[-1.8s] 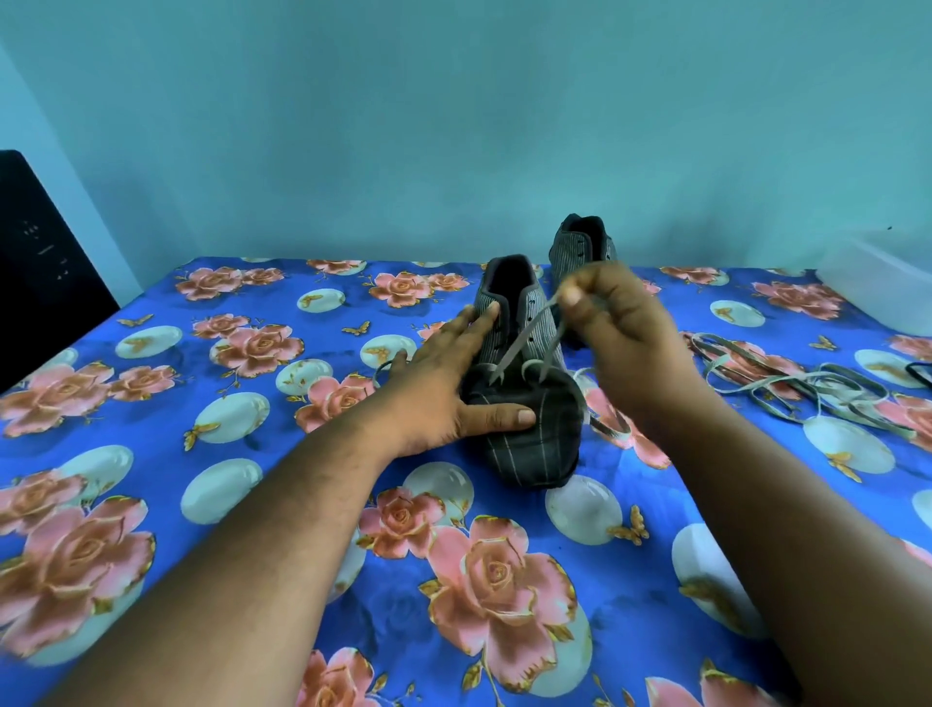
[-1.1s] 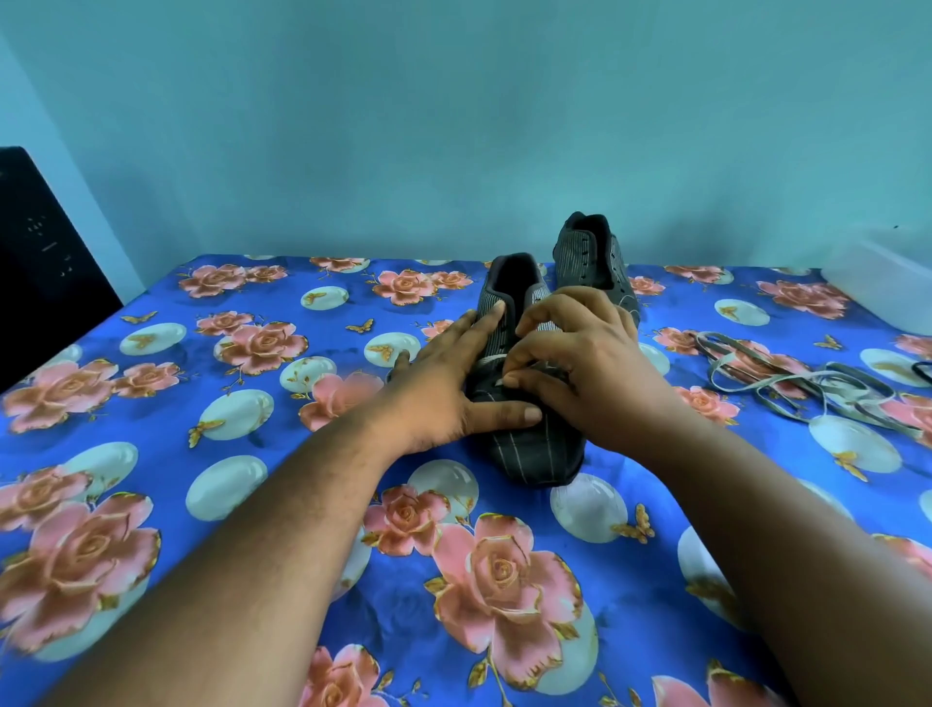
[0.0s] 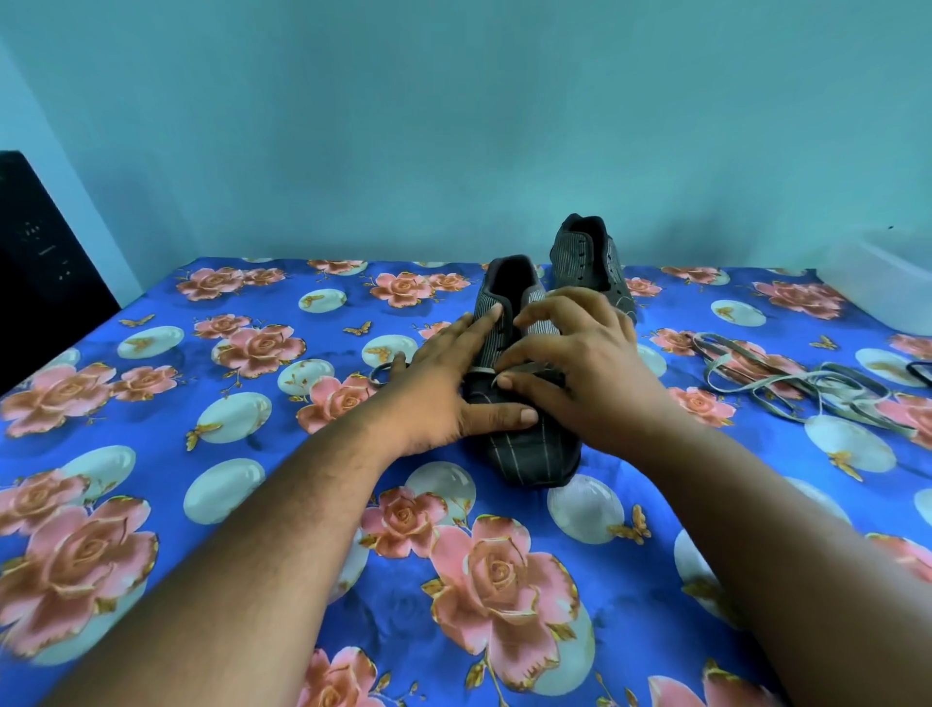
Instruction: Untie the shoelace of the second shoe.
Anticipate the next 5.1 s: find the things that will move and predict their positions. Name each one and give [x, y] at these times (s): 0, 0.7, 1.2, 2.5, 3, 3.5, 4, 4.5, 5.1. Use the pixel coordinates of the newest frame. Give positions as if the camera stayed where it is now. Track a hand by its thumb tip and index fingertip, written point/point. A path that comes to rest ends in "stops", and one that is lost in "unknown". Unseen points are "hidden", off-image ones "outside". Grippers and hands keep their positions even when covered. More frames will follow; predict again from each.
grey shoelace: [486, 370] [505, 364] [566, 371] [569, 374] [514, 372] [556, 376] [586, 404] [585, 377] [581, 366]
right hand: [503, 376]/[498, 366] [503, 367]/[501, 340] [582, 276]/[584, 286] [586, 286]/[587, 293] [511, 355]/[514, 353] [540, 312]/[546, 315] [531, 379]/[560, 368] [566, 311]/[581, 321] [540, 382]/[553, 362]

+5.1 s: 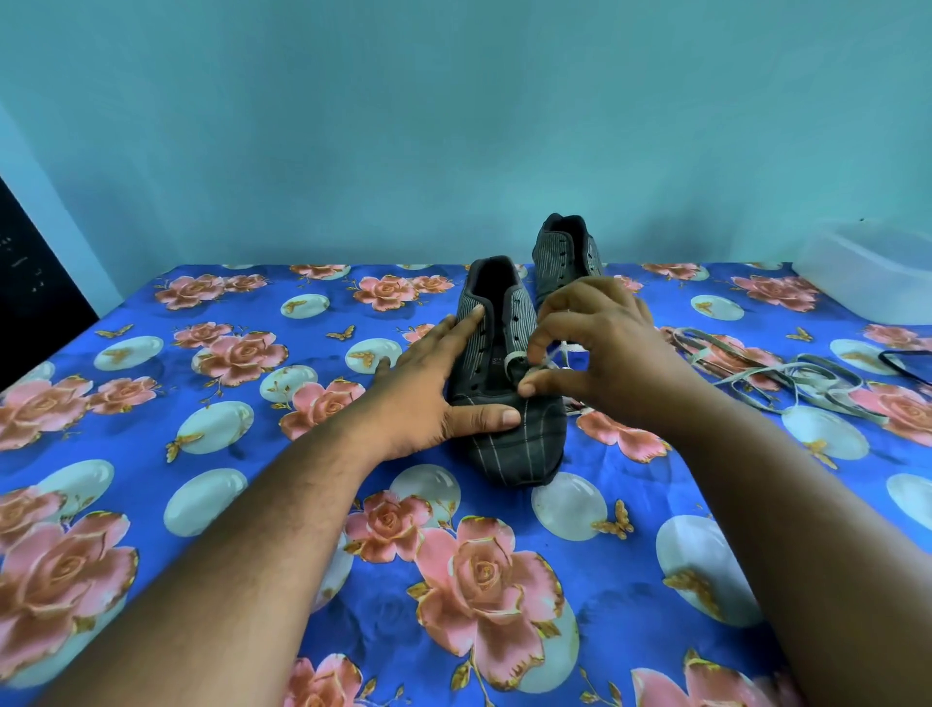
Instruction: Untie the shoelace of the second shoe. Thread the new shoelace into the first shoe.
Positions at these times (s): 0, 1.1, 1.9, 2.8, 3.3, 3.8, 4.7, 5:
grey shoelace: [561, 364] [579, 375] [589, 372] [593, 374] [577, 402] [676, 377] [763, 359] [748, 374]
right hand: [521, 382]/[534, 362] [614, 268]/[616, 276] [651, 233]/[655, 261] [635, 252]/[644, 266] [529, 353]/[546, 354] [553, 372]/[546, 350] [682, 376]/[677, 355] [583, 355]/[574, 367]

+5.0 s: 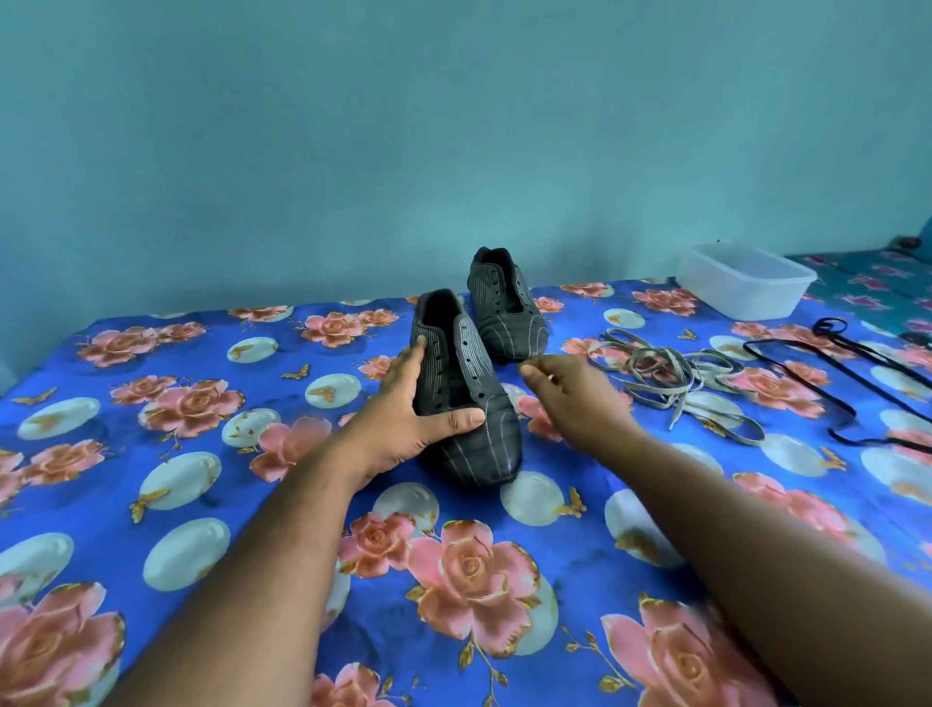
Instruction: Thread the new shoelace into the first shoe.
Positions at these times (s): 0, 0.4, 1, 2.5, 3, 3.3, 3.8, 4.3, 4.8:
black shoelace: [818, 386] [818, 386] [818, 386] [772, 388] [786, 395] [767, 425] [768, 440] [765, 439] [748, 441]
dark grey striped shoe: [463, 392] [470, 407] stops
left hand: [482, 417]/[425, 336] [480, 411]/[461, 351] [698, 518]/[671, 451] [738, 498]/[666, 476] [575, 542]/[590, 558] [499, 552]/[516, 589] [498, 609]/[503, 622] [473, 604]/[476, 613] [418, 585]/[367, 485]
right hand: [527, 369]/[519, 381] [500, 405]/[494, 389] [772, 479]/[760, 465] [739, 485]/[741, 517] [686, 458]/[678, 485] [598, 541]/[615, 530] [533, 629]/[558, 668] [520, 620]/[536, 658] [545, 594]/[557, 627]

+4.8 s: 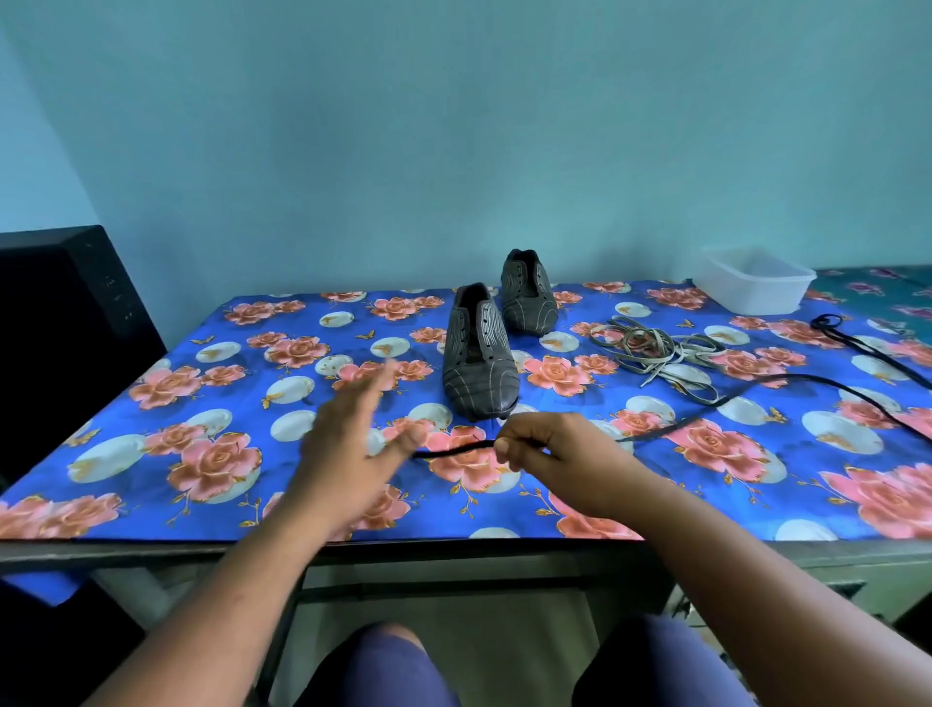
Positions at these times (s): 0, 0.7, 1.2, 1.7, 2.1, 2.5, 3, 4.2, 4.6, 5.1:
black shoelace: [714, 404] [533, 428] [662, 475] [479, 448] [484, 435] [427, 441] [447, 446] [397, 436] [413, 427] [410, 440]
left hand: [424, 424]/[401, 376] [371, 423]/[353, 439] [479, 449]/[465, 450] [433, 427]/[416, 397] [456, 427]/[447, 444] [397, 420]/[387, 412] [448, 418]/[435, 429] [464, 345]/[459, 355] [469, 331]/[475, 334] [478, 346]/[476, 354]
right hand: [500, 442]/[506, 462] [548, 422]/[558, 446] [497, 449]/[507, 471] [516, 437]/[525, 459] [514, 441]/[522, 464] [535, 432]/[546, 455] [533, 430]/[541, 453] [545, 287]/[541, 297] [494, 316]/[502, 319] [505, 340]/[499, 337]

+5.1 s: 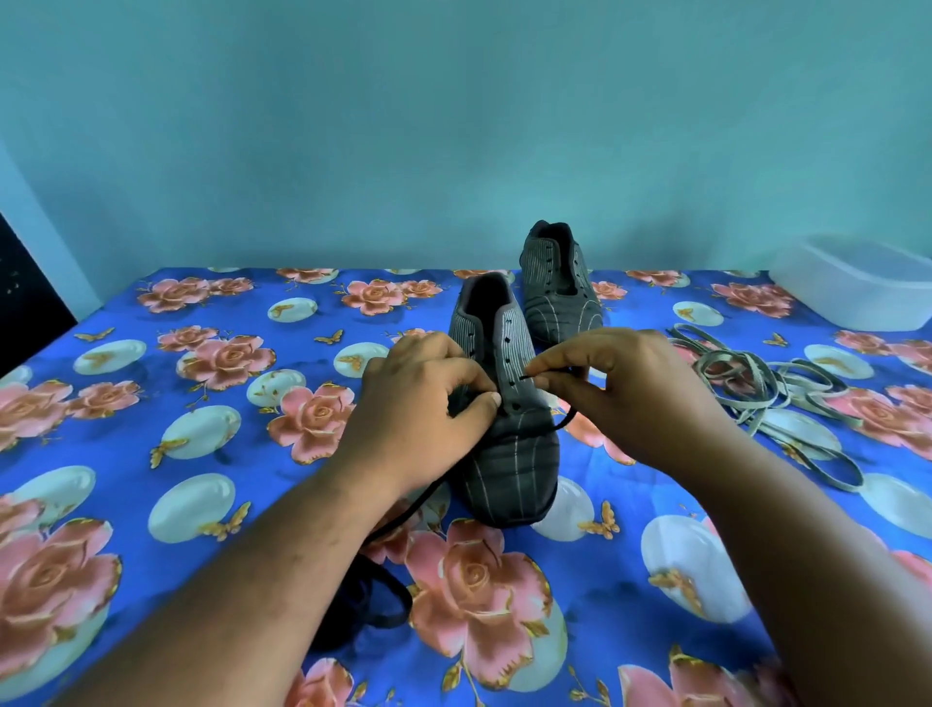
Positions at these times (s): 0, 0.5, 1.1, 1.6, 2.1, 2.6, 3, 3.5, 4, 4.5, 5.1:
black shoelace: [376, 568] [375, 570] [374, 585] [373, 581] [376, 560] [373, 559] [409, 537] [403, 540] [382, 522] [375, 562] [359, 573]
left hand: [498, 391]/[492, 396] [501, 394]/[508, 392] [504, 400]/[511, 415] [505, 397]/[509, 419] [452, 342]/[465, 364] [521, 421]/[513, 352] [513, 434]/[512, 342] [513, 437]/[508, 342] [514, 432]/[516, 346] [496, 418]/[496, 385] [333, 536]/[285, 553]
right hand: [541, 378]/[531, 372] [538, 399]/[528, 391] [521, 410]/[513, 413] [530, 412]/[529, 404] [531, 369]/[521, 384] [553, 334]/[551, 353] [682, 299]/[675, 313] [520, 393]/[519, 386] [655, 303]/[655, 313] [536, 363]/[533, 349] [477, 421]/[467, 384]

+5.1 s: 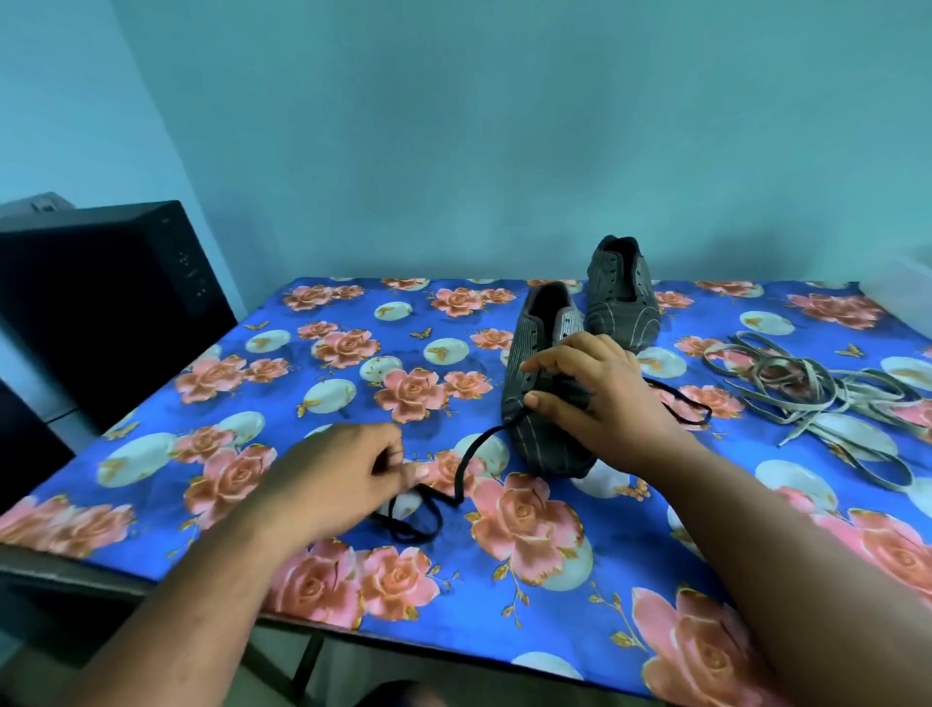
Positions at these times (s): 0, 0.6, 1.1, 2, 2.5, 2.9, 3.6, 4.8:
black shoelace: [437, 499] [434, 508] [422, 477] [485, 473] stops
left hand: [420, 468]/[388, 475] [386, 520]/[417, 475] [376, 373]/[396, 391] [510, 385]/[504, 390] [519, 389]/[502, 395] [527, 391]/[510, 396] [520, 392]/[511, 396] [538, 402]/[514, 396]
right hand: [530, 393]/[525, 367] [492, 456]/[479, 418] [468, 480]/[489, 472] [552, 371]/[552, 378] [536, 384]/[528, 389] [532, 388]/[522, 385] [526, 388]/[529, 393] [579, 363]/[580, 363]

